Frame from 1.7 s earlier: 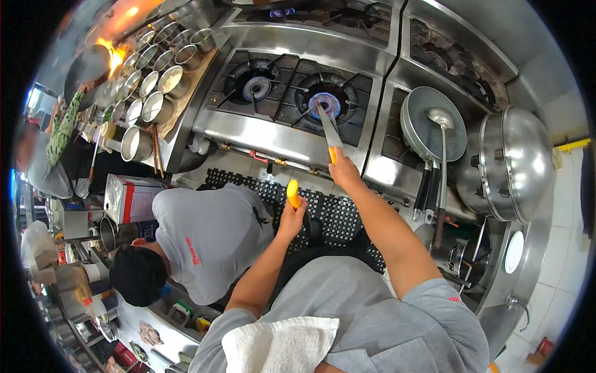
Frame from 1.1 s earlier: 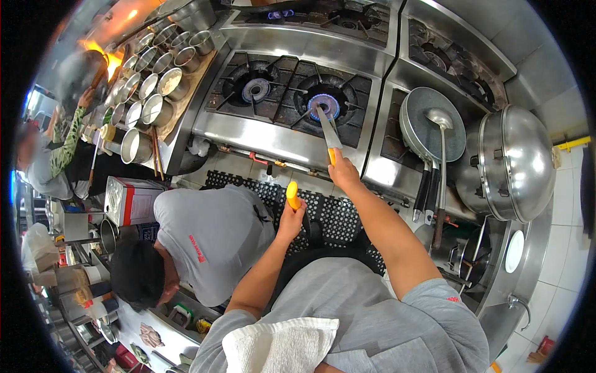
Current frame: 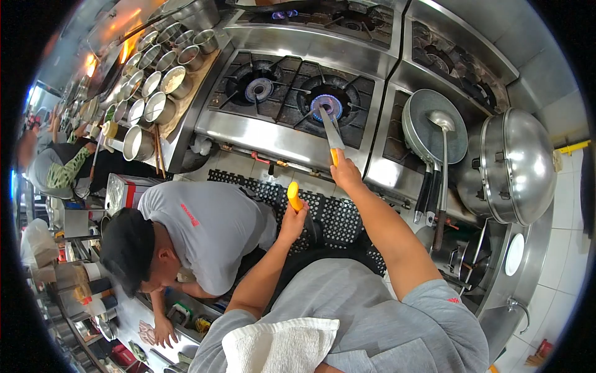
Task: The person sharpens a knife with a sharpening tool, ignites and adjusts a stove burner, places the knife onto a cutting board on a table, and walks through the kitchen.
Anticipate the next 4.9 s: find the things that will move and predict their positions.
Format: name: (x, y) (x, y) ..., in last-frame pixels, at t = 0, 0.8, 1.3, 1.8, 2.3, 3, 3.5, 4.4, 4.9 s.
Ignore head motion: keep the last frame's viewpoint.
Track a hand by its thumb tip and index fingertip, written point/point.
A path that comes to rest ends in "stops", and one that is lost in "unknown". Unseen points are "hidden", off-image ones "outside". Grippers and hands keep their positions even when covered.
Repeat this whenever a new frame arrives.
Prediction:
large chef's knife with orange handle: (332, 139) (487, 251) (461, 354) (461, 348) (460, 345) stops
smaller knife with orange handle: (295, 200) (368, 232) (483, 313) (483, 303) stops
left hand: (305, 204)/(303, 200) (377, 243)/(376, 233) (479, 312)/(487, 311) (483, 301)/(485, 300) stops
right hand: (333, 166)/(339, 146) (453, 297)/(474, 270) (448, 365)/(449, 361) (451, 359)/(456, 353) (450, 354)/(456, 348) (450, 353)/(456, 348) stops

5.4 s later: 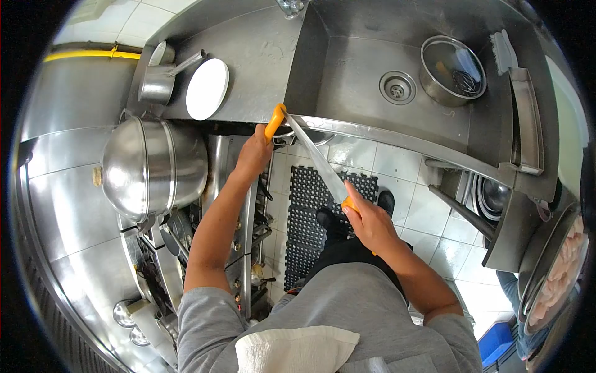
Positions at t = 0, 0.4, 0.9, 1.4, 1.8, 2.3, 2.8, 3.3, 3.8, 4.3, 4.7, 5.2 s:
large chef's knife with orange handle: (332, 181) (332, 179) (327, 169) (351, 191) (355, 191) (337, 185) (328, 175) (359, 203) (298, 227) (211, 303) (187, 303) (194, 288)
smaller knife with orange handle: (273, 126) (273, 126) (273, 126) (273, 126) (275, 131) (273, 130) (273, 130) (265, 131) (207, 259) (227, 319) (227, 326) (231, 311)
left hand: (270, 139)/(263, 130) (270, 141)/(264, 131) (271, 141)/(264, 130) (271, 139)/(264, 129) (275, 139)/(270, 132) (272, 141)/(266, 132) (271, 140)/(265, 131) (268, 143)/(260, 135) (212, 259)/(207, 261) (230, 319)/(229, 318) (229, 324)/(227, 324) (229, 307)/(229, 308)
right hand: (347, 207)/(351, 180) (346, 204)/(351, 176) (341, 194)/(345, 164) (365, 219)/(369, 190) (369, 220)/(374, 192) (352, 211)/(356, 182) (339, 202)/(344, 172) (373, 235)/(378, 209) (327, 249)/(327, 233) (223, 310)/(221, 301) (187, 303)/(190, 299) (199, 286)/(195, 284)

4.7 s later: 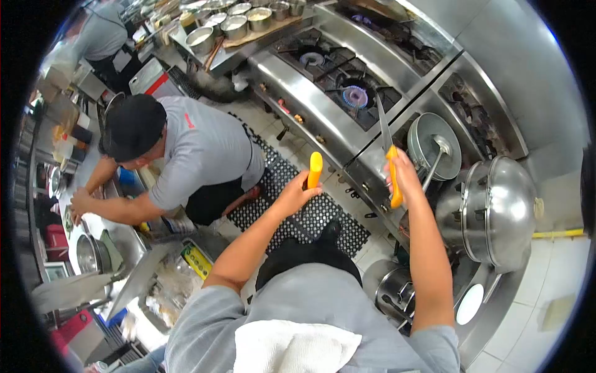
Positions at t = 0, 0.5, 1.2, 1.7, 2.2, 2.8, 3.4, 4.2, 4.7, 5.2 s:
large chef's knife with orange handle: (388, 143) (371, 119) (352, 115) (350, 115) (352, 116) (349, 114) stops
smaller knife with orange handle: (314, 174) (327, 184) (306, 194) (297, 191) (303, 189) (302, 189) (298, 190) (305, 193) (309, 195) (304, 195)
left hand: (320, 188)/(317, 175) (338, 194)/(332, 183) (317, 203)/(313, 193) (309, 201)/(305, 194) (309, 198)/(307, 189) (308, 198)/(306, 192) (308, 197)/(306, 191) (315, 197)/(313, 189) (319, 198)/(317, 189) (313, 199)/(312, 190)
right hand: (393, 155)/(388, 151) (373, 136)/(375, 126) (351, 128)/(355, 120) (346, 126)/(351, 118) (343, 125)/(348, 117) (342, 124)/(347, 118) (343, 124)/(352, 116) stops

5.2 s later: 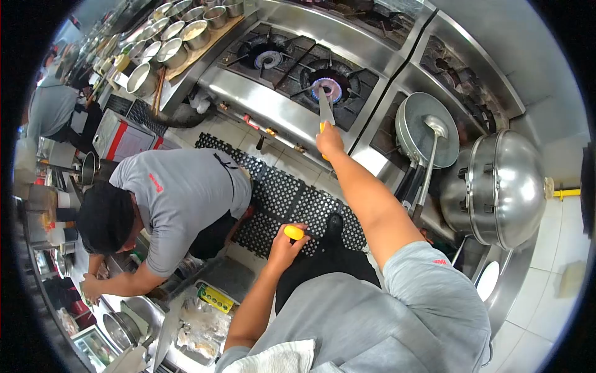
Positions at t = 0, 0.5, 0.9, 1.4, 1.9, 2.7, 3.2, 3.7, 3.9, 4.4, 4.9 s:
smaller knife with orange handle: (294, 234) (288, 235) (290, 237) (290, 241) (285, 243) (286, 239) (290, 236) (293, 236) (297, 236) (295, 239) (292, 240)
left hand: (305, 236)/(301, 227) (301, 240)/(298, 232) (302, 242)/(298, 234) (302, 245)/(299, 237) (296, 246)/(295, 236) (298, 246)/(294, 239) (298, 243)/(298, 235) (301, 242)/(299, 236) stops

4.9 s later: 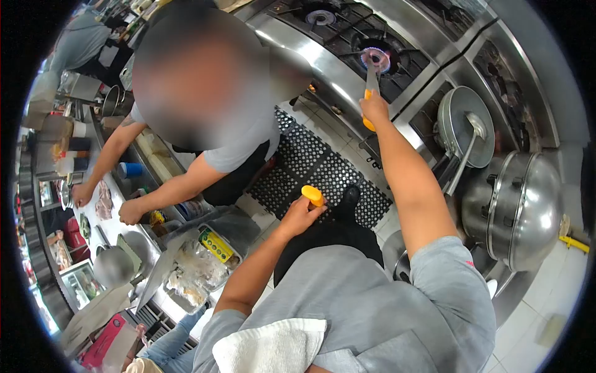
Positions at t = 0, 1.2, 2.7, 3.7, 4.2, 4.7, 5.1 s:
large chef's knife with orange handle: (371, 87) (373, 85) (392, 371) (395, 367) (396, 365) stops
smaller knife with orange handle: (314, 197) (311, 199) (425, 325) stops
left hand: (324, 206)/(322, 199) (321, 209)/(321, 203) (418, 328)/(425, 324) stops
right hand: (361, 98)/(370, 94) (364, 100)/(374, 89) outside outside/(392, 372) (381, 371)/(393, 371) stops

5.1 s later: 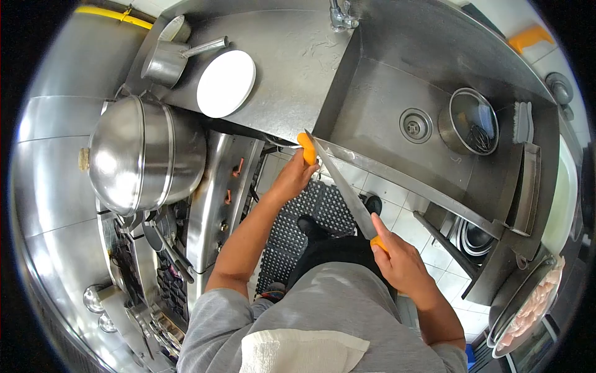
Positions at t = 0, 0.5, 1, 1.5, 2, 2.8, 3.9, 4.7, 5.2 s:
large chef's knife with orange handle: (359, 212) (360, 209) (359, 215) (352, 204) (357, 216) (343, 188) (387, 213) (372, 213) (361, 206)
right hand: (377, 246)/(379, 213) (375, 244)/(378, 208) (371, 251)/(376, 218) (366, 241)/(371, 207) (369, 253)/(374, 220) (358, 227)/(362, 192) (403, 245)/(408, 215) (389, 243)/(387, 216) (376, 238)/(377, 210)

